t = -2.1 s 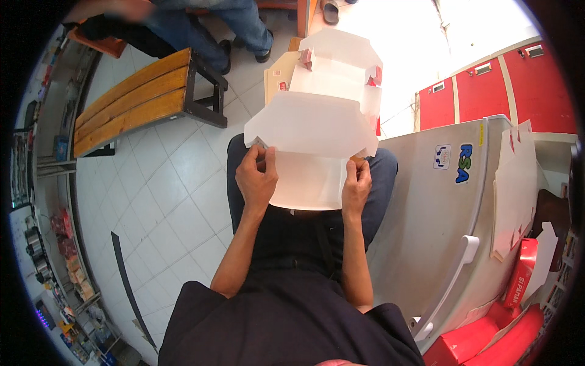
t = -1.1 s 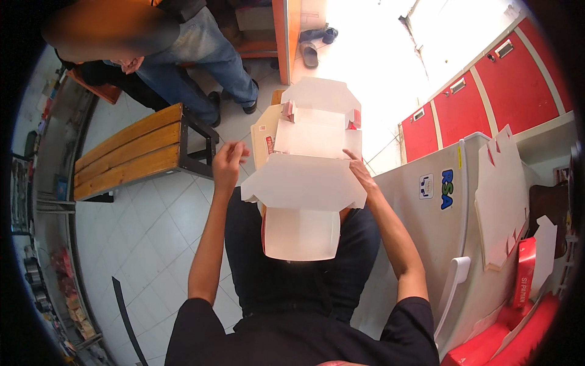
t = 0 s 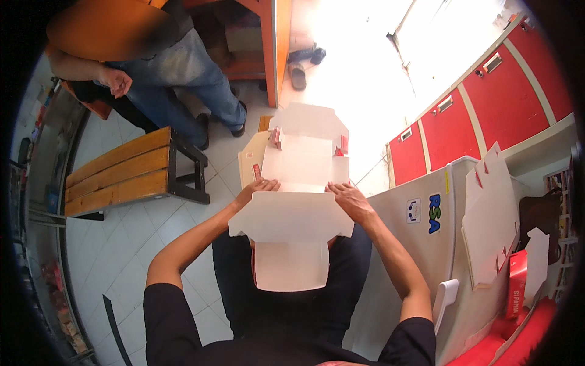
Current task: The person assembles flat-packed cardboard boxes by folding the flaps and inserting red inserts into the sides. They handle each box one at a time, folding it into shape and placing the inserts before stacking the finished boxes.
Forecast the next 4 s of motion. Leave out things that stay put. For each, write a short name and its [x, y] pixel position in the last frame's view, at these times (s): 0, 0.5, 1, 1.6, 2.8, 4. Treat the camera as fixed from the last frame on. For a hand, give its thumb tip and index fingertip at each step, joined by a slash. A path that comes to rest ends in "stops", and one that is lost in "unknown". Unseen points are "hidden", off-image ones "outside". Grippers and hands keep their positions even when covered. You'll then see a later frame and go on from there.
red and white cardboard food box: [306, 157] [304, 158] [306, 157] [297, 160] [300, 160] [315, 114]
left hand: [270, 199]/[275, 184] [273, 196]/[274, 186] [275, 174]/[271, 176] [276, 167]/[275, 164] [269, 180]/[251, 153] [248, 166]/[251, 162]
right hand: [333, 200]/[329, 186] [330, 195]/[329, 192] [328, 186]/[329, 188] [329, 179]/[327, 180] [322, 179]/[318, 173] [345, 141]/[345, 128]

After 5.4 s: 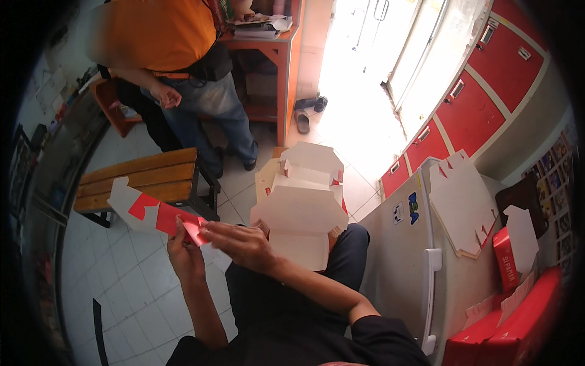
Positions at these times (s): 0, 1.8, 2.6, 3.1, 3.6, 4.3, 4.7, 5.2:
red and white cardboard food box: [169, 218] [211, 294] [192, 233] [198, 254] [220, 285] [221, 284] [190, 238] [178, 243]
left hand: [174, 223]/[178, 213] [195, 282]/[179, 259] [181, 289]/[179, 283] [194, 303]/[199, 289] [227, 312]/[229, 304] [207, 281]/[215, 286] [170, 263]/[180, 254] [187, 264]/[193, 246]
right hand: [214, 245]/[203, 231] [218, 314]/[203, 276] [217, 243]/[247, 181] [221, 250]/[216, 208] [219, 293]/[212, 285] [215, 272]/[208, 265] [215, 285]/[207, 278] [219, 267]/[212, 246]

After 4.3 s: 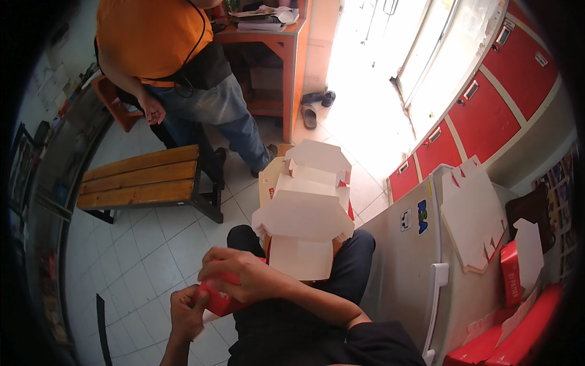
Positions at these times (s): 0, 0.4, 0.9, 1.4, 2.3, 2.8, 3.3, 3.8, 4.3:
red and white cardboard food box: [219, 295] [186, 248] [174, 254] [189, 242] [187, 238] [194, 232] [185, 238] [186, 245] [193, 238]
left hand: [206, 291]/[214, 295] [167, 273]/[177, 263] [184, 276]/[190, 255] [190, 265]/[202, 245] [203, 252]/[216, 237] [193, 246]/[214, 230] [191, 259]/[207, 237] [185, 260]/[201, 239] [198, 266]/[212, 245]
right hand: [213, 284]/[206, 276] [213, 297]/[204, 292] [218, 278]/[209, 258] [228, 273]/[218, 258] [226, 256]/[216, 237] [226, 256]/[217, 237] [225, 258]/[215, 241] [232, 259]/[216, 252] [225, 266]/[224, 258]

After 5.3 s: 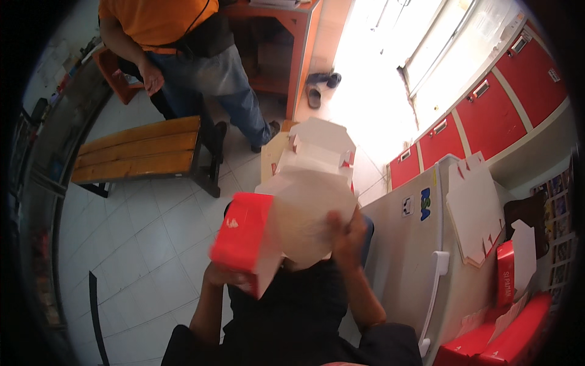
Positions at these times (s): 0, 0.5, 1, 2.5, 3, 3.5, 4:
red and white cardboard food box: [270, 233] [243, 204] [308, 214] [318, 215] [321, 212] [314, 211] [303, 214]
left hand: [258, 272]/[253, 233] [281, 272]/[276, 229] [264, 253]/[268, 246] [289, 264]/[284, 258] [289, 257]/[284, 230] [293, 253]/[280, 224] [267, 208]/[267, 205]
right hand: [330, 214]/[336, 193] [343, 214]/[331, 201] [333, 231]/[340, 220] [296, 264]/[292, 244] [286, 230]/[295, 230] [283, 231]/[289, 228] [338, 219]/[334, 221]

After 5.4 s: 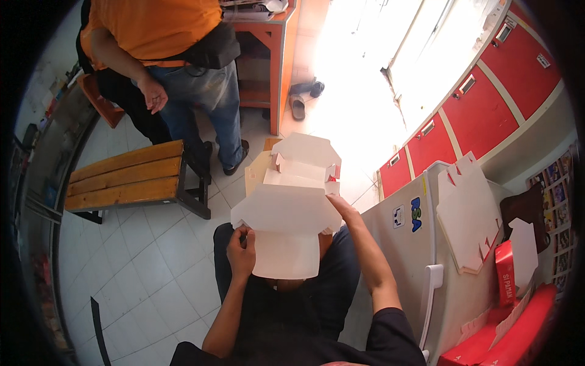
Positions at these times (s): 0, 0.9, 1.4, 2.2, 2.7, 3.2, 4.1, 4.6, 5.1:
red and white cardboard food box: [302, 170] [306, 173] [303, 173] [306, 171] [305, 172] [302, 176] [303, 176] [321, 118] [197, 198]
left hand: [251, 231]/[249, 232] [256, 229]/[254, 231] [255, 233]/[253, 234] [217, 185]/[221, 187] [267, 186]/[263, 181] [265, 201]/[265, 183] [273, 198]/[269, 190] [254, 183]/[248, 177] [175, 243]/[165, 214]
right hand: [318, 206]/[317, 202] [321, 193]/[320, 193] [315, 207]/[311, 204] [313, 199]/[311, 197] [307, 192]/[309, 190] [306, 187]/[312, 187] [299, 203]/[295, 200] [337, 135]/[336, 131] [246, 248]/[250, 200]

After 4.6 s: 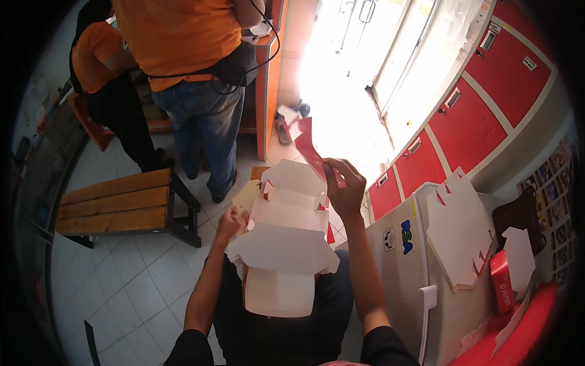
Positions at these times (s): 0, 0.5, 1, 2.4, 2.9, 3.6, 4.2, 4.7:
red and white cardboard food box: [311, 151] [190, 233] [180, 270] [170, 286] [167, 280] [202, 342] [178, 308] [180, 314]
left hand: [246, 211]/[239, 205] [169, 275]/[158, 245] [161, 296]/[169, 279] [165, 295]/[170, 276] [186, 297]/[187, 279] [183, 332]/[172, 310] [132, 338]/[132, 306] [201, 348]/[193, 338]
right hand: [327, 165]/[325, 160] [241, 283]/[242, 238] [200, 328]/[177, 306] [214, 315]/[198, 296] [209, 301]/[196, 284] [204, 337]/[196, 324] [204, 297]/[203, 288] [191, 325]/[171, 291]

